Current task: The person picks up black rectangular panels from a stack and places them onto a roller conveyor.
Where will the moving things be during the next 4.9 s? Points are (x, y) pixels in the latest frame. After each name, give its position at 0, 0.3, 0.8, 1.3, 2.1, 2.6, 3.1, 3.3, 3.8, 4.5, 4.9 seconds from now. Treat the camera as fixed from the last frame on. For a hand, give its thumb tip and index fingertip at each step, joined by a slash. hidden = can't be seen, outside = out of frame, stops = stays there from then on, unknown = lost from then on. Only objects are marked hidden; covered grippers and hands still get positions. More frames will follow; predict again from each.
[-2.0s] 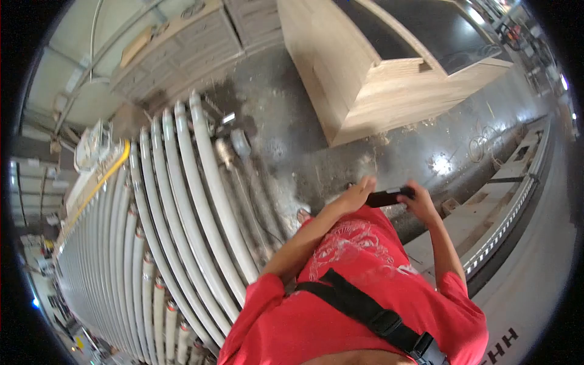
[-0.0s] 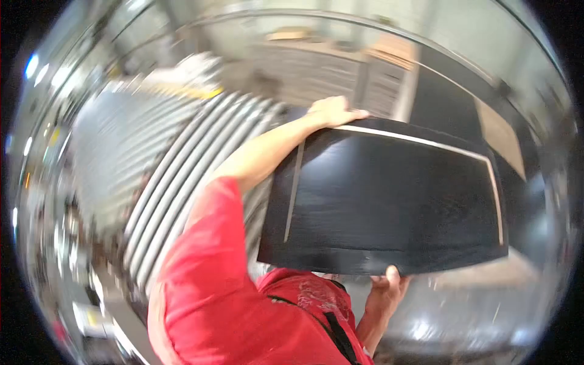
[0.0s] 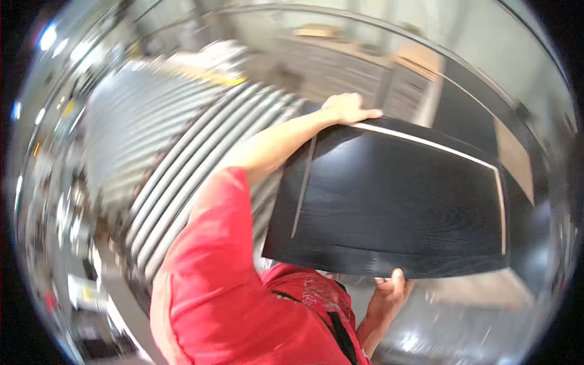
black rectangular panel: (397, 199) (303, 141) (191, 174) (201, 185) (162, 101) stops
black rectangular panel: hidden (451, 162) (451, 162) (451, 162) (451, 162) (451, 167) (437, 180) (436, 194) (448, 145) outside (202, 78)
left hand: (372, 114)/(350, 112) (206, 106)/(203, 120) (144, 213)/(156, 227) (164, 210)/(160, 223) (305, 153)/(312, 150) (380, 152)/(383, 153) (397, 138)/(396, 147) (408, 158)/(403, 156) (380, 90)/(381, 82) (114, 12)/(106, 27) (142, 98)/(130, 91)
right hand: (395, 268)/(408, 254) (319, 198)/(328, 168) (204, 134)/(208, 140) (200, 128)/(207, 125) (418, 236)/(412, 234) (437, 218)/(424, 226) (406, 304)/(401, 302) (415, 332)/(407, 329) (437, 300)/(434, 292) (306, 51)/(302, 53) (258, 23)/(259, 30)

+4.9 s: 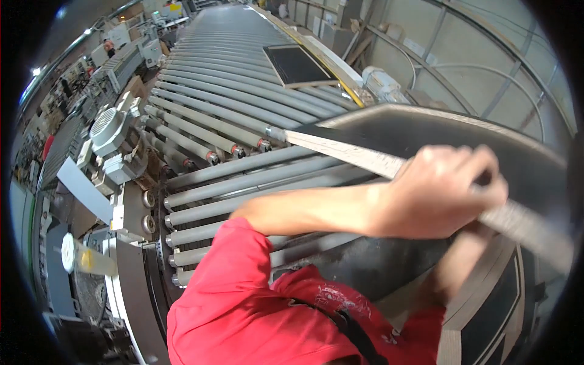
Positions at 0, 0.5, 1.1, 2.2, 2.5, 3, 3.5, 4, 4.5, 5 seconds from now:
black rectangular panel: (438, 160) (360, 184) (344, 197) (351, 203) (357, 190) (364, 189) (358, 157) stops
black rectangular panel: (493, 315) (493, 315) (493, 315) (493, 315) (493, 315) (493, 315) (493, 315) (482, 316) (454, 343) (421, 362)
left hand: (467, 194)/(477, 181) (356, 221)/(363, 222) (324, 229)/(334, 227) (320, 251)/(309, 215) (322, 226)/(314, 189) (329, 191)/(328, 167) (444, 323)/(459, 311) (453, 342)/(466, 331) outside (445, 312)/(441, 315)
right hand: (512, 182)/(494, 165) (402, 259)/(389, 255) (399, 284)/(386, 277) (380, 289)/(375, 293) (380, 268)/(376, 275) (340, 325)/(341, 330) (338, 338)/(339, 336) outside outside outside

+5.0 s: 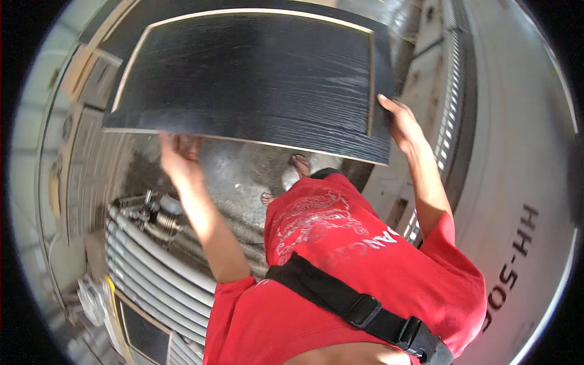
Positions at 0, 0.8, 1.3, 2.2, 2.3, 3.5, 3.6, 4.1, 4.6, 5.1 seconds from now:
black rectangular panel: (255, 78) (235, 114) (221, 224) (199, 321) (199, 339) (166, 337) (164, 340) (140, 305) (107, 349) (107, 349)
left hand: (165, 133)/(173, 128) (234, 179)/(228, 186) (255, 249)/(248, 250) (251, 298)/(245, 305) (245, 302)/(236, 318) (215, 278)/(201, 300) (212, 279)/(199, 301) (201, 296)/(188, 311) (209, 248)/(188, 253) (269, 251)/(272, 251)
right hand: (380, 97)/(371, 101) (381, 104)/(366, 108) (342, 113)/(335, 121) (237, 167)/(242, 164) (219, 199)/(223, 195) (189, 204)/(200, 198) (187, 206)/(196, 202) (216, 192)/(219, 190) (195, 80)/(189, 54) (189, 93)/(176, 72)

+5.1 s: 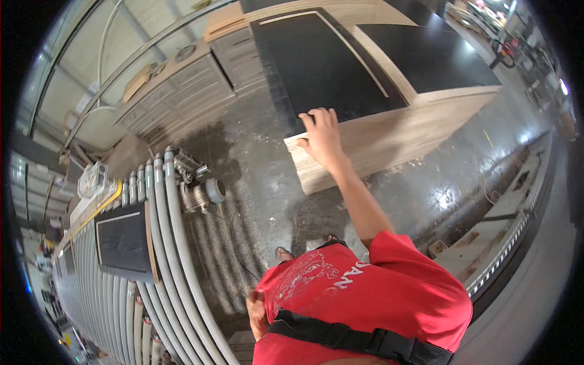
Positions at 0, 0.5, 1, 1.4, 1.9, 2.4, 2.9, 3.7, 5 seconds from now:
black rectangular panel: (324, 66) (323, 94) (333, 120) (337, 135) (349, 161) (321, 184) (254, 236) (196, 264) (146, 266)
left hand: (259, 289)/(260, 291) (250, 252)/(254, 259) (257, 278)/(258, 280) (254, 262)/(255, 260) (278, 169)/(287, 171) (283, 227)/(272, 227) (243, 280)/(244, 279) (225, 305)/(224, 304) (205, 271)/(184, 278)
right hand: (301, 139)/(304, 115) (321, 178)/(329, 163) (401, 193)/(395, 190) (396, 221)/(393, 216) (438, 251)/(427, 246) (428, 249)/(414, 250) (397, 227)/(389, 230) (319, 207)/(318, 209) (214, 205)/(220, 211)

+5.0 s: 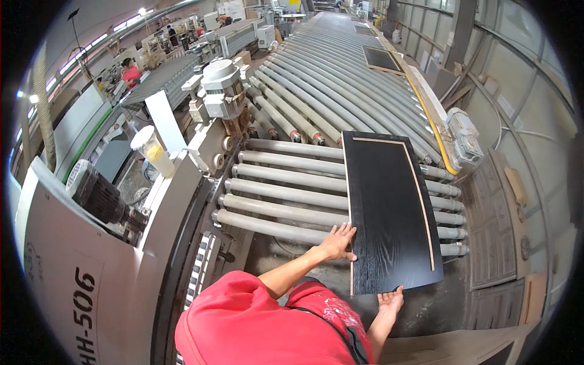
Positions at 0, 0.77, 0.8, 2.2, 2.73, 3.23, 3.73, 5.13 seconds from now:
black rectangular panel: (391, 208) (411, 239) (407, 235) (390, 74) stops
black rectangular panel: outside outside outside outside outside outside outside (396, 205)
left hand: (353, 259)/(353, 227) (358, 284)/(363, 250) (360, 281)/(364, 247) (402, 337)/(411, 334) outside outside (387, 359)/(378, 362) (375, 258)/(400, 262)
right hand: (402, 284)/(392, 283) (402, 316)/(396, 317) (404, 317)/(398, 316) outside outside outside outside unknown

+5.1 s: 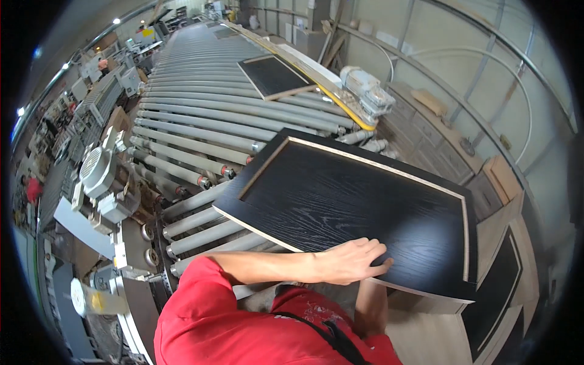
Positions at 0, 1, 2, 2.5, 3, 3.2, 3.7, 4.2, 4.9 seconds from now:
black rectangular panel: (356, 210) (341, 225) (345, 230) (353, 217) (357, 200) (361, 194) (380, 195) stops
black rectangular panel: (495, 292) (495, 292) (495, 292) (495, 292) (495, 292) (495, 292) (495, 292) (491, 302) (470, 324)
left hand: (366, 268)/(392, 259) (327, 266)/(348, 260) (319, 274)/(301, 243) (318, 254)/(311, 222) (320, 237)/(316, 204) (310, 223)/(303, 193) (365, 255)/(374, 234) (327, 293)/(325, 286) (426, 316)/(420, 323)

